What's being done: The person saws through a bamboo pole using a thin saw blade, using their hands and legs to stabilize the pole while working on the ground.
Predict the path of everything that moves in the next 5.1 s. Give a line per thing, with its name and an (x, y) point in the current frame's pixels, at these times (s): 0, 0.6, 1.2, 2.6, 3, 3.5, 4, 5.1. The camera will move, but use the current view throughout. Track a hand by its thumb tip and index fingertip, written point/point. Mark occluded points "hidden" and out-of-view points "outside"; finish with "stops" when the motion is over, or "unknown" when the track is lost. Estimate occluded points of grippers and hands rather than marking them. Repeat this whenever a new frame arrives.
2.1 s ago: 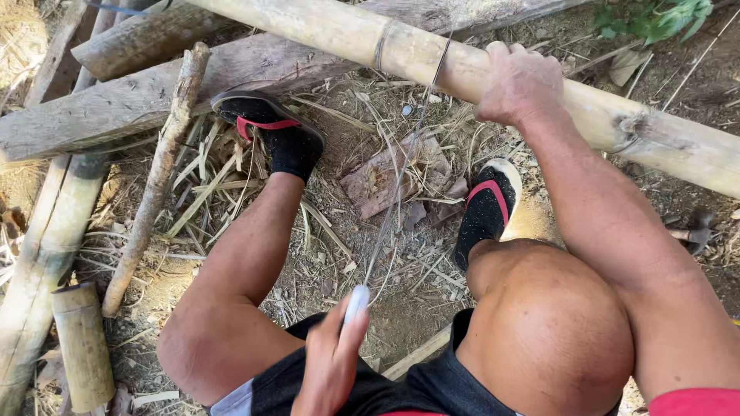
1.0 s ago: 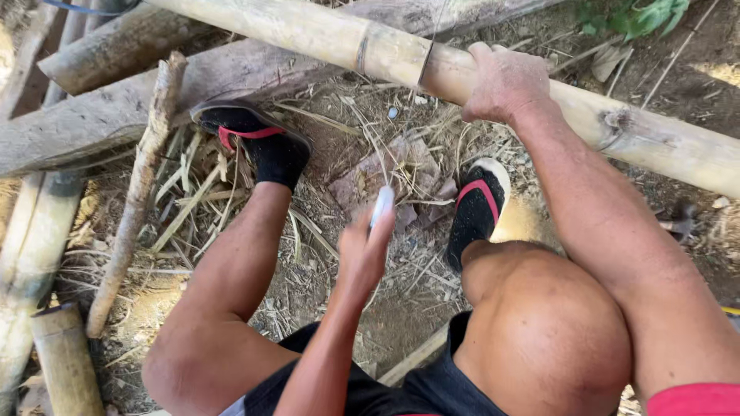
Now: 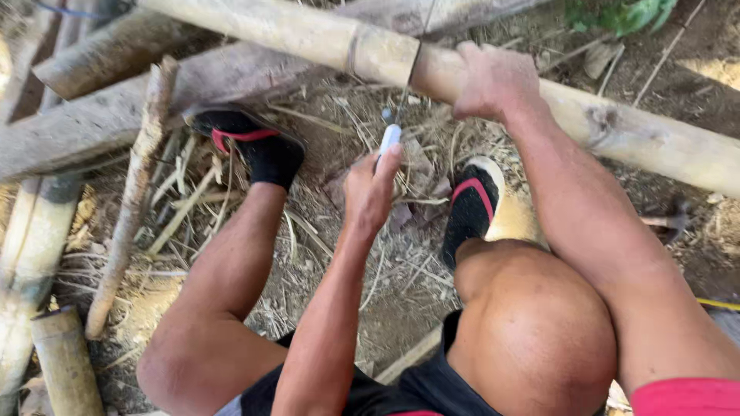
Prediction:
thin hand saw with white handle: (405, 92) (402, 114) (407, 110) (404, 121) (378, 193) (357, 250) (407, 104) (401, 119)
left hand: (399, 153)/(396, 171) (389, 187)/(386, 194) (399, 176)/(391, 171) (382, 187)/(381, 200) (352, 277)/(353, 277) (333, 332)/(324, 314) (392, 166)/(391, 169) (383, 185)/(375, 177)
right hand: (463, 117)/(470, 66) (463, 122)/(468, 68) (463, 123)/(467, 68) (461, 130)/(473, 78) (462, 123)/(473, 72) (467, 122)/(473, 78) (474, 116)/(476, 67) (490, 128)/(498, 68)

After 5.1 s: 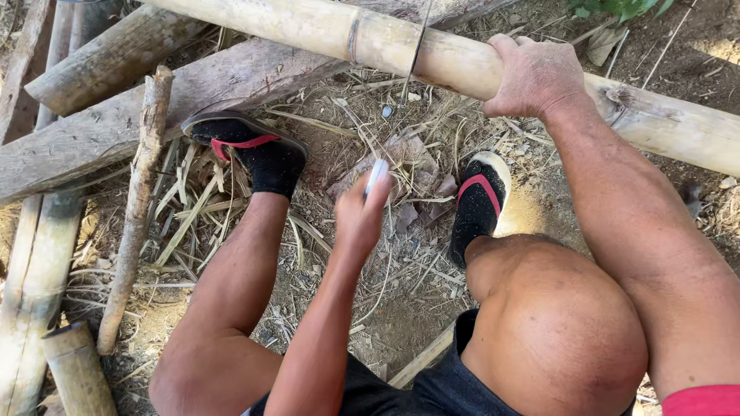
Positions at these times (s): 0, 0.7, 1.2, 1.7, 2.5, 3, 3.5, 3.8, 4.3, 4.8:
thin hand saw with white handle: (400, 110) (392, 136) (364, 231) (403, 75) (392, 135) (410, 84) (408, 77) (411, 72) (378, 178) (399, 114)
long pale bamboo pole: (444, 60) (444, 55) (446, 51) (442, 38) (446, 50) (448, 53) (443, 57) (447, 51) (453, 37) (450, 41)
left hand: (385, 180)/(375, 171) (378, 207)/(363, 194) (350, 316)/(338, 294) (393, 153)/(380, 150) (375, 217)/(369, 214) (396, 154)/(396, 169) (404, 133)/(395, 136) (401, 131)/(393, 126) (358, 267)/(349, 248) (377, 200)/(373, 200)
right hand: (492, 114)/(499, 49) (490, 107)/(497, 43) (494, 104)/(499, 47) (487, 99)/(498, 38) (495, 102)/(501, 49) (493, 103)/(505, 44) (487, 109)/(500, 49) (496, 102)/(504, 33) (504, 97)/(504, 36) (502, 99)/(501, 39)

